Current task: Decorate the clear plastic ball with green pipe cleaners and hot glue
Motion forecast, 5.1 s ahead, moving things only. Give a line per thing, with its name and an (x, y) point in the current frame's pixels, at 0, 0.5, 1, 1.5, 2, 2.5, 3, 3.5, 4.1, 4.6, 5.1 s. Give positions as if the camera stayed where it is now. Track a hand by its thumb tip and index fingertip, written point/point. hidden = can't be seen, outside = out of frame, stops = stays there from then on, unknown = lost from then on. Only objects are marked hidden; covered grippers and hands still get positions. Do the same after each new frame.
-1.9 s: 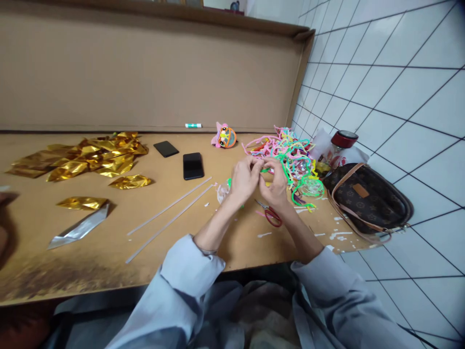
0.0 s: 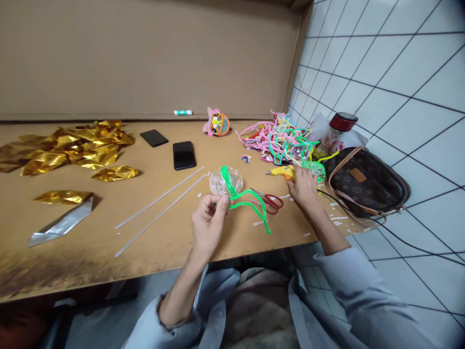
long green pipe cleaner: (254, 204) (255, 202) (259, 204) (245, 221) (271, 208) (282, 223) (274, 252) (281, 249) (269, 265) (288, 249) (283, 252)
red-handled scissors: (271, 202) (267, 196) (267, 189) stops
left hand: (228, 197)/(226, 206) (232, 196)/(229, 205) (239, 197)/(237, 207) (249, 202)/(250, 214) (257, 234)/(257, 254) (273, 277)/(269, 301) (257, 217)/(251, 224) (254, 208)/(246, 216) (257, 222)/(255, 241) (250, 215)/(248, 208) (243, 206)/(243, 210)
right hand: (290, 181)/(293, 168) (267, 200)/(268, 198) (271, 180)/(270, 195) (270, 184)/(268, 198) (294, 159)/(292, 179) (293, 153)/(292, 172) (247, 212)/(250, 220) (258, 206)/(251, 208) (246, 206)/(251, 215) (248, 212)/(251, 202) (245, 209)/(248, 207)

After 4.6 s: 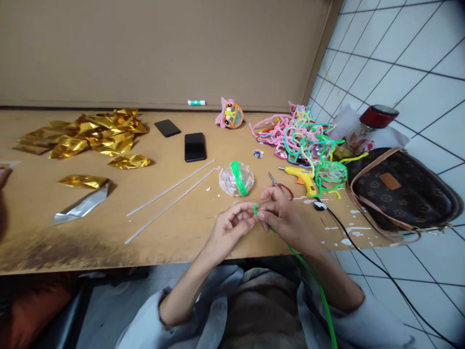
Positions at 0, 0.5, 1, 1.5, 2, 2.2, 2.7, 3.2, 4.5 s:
long green pipe cleaner: (302, 262) (296, 266) (309, 287) (305, 245) (300, 234) (288, 242) (269, 266) (268, 231) (258, 230)
left hand: (260, 219)/(258, 210) (254, 208)/(253, 211) (253, 207)/(251, 207) (238, 191)/(235, 201) (255, 173)/(246, 183) (256, 172)/(248, 183) (238, 171)/(226, 166) (245, 192)/(240, 170) (242, 179)/(239, 157)
right hand: (258, 215)/(262, 203) (255, 213)/(258, 209) (254, 206)/(257, 222) (251, 202)/(242, 207) (254, 180)/(249, 178) (255, 179)/(250, 187) (254, 186)/(246, 185) (254, 185)/(248, 185) (255, 181)/(254, 187)

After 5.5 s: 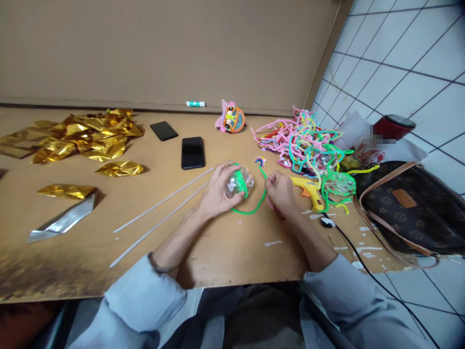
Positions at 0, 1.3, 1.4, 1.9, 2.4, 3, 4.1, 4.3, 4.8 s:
yellow hot glue gun: (310, 188) (294, 169) (293, 168) (280, 163) (276, 170) (273, 171) stops
right hand: (268, 183)/(266, 185) (293, 178)/(307, 171) (290, 177)/(306, 169) (278, 169)/(285, 169) (275, 177)/(281, 173) (274, 178)/(279, 177) stops

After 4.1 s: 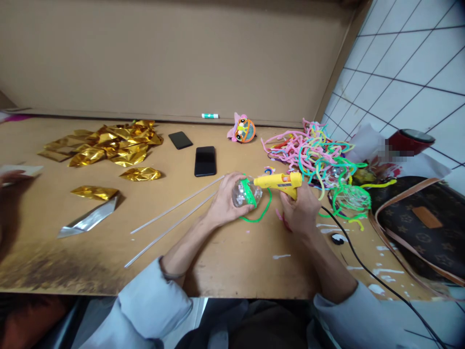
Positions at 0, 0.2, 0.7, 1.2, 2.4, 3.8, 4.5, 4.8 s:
yellow hot glue gun: (281, 182) (280, 182) (280, 182) (280, 182) (280, 182) (289, 177) (283, 180) (283, 180)

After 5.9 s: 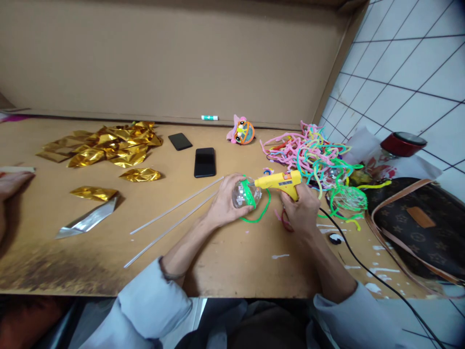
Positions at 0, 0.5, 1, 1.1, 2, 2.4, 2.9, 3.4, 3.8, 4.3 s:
long green pipe cleaner: (265, 211) (265, 211) (265, 211) (265, 211) (264, 212) (263, 211) (277, 241) (263, 245) stops
yellow hot glue gun: (281, 181) (281, 182) (295, 178) (297, 181) (299, 193) stops
right hand: (284, 191)/(286, 193) (284, 191)/(287, 193) (288, 184)/(296, 190) (289, 185)/(297, 190) (268, 192)/(264, 193) (278, 191)/(268, 191) (271, 192)/(265, 190) (258, 193)/(250, 195) (255, 193)/(247, 195) (253, 194)/(246, 196)

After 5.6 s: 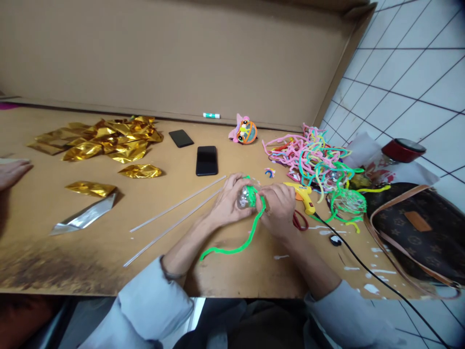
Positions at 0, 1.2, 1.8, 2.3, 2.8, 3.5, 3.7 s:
left hand: (254, 209)/(253, 185) (258, 208)/(256, 189) (258, 214)/(256, 189) (254, 207)/(257, 188) (256, 213)/(259, 190) stops
right hand: (259, 194)/(257, 198) (260, 192)/(259, 198) (260, 193)/(258, 198) (259, 196)/(258, 195) (265, 203)/(257, 202) stops

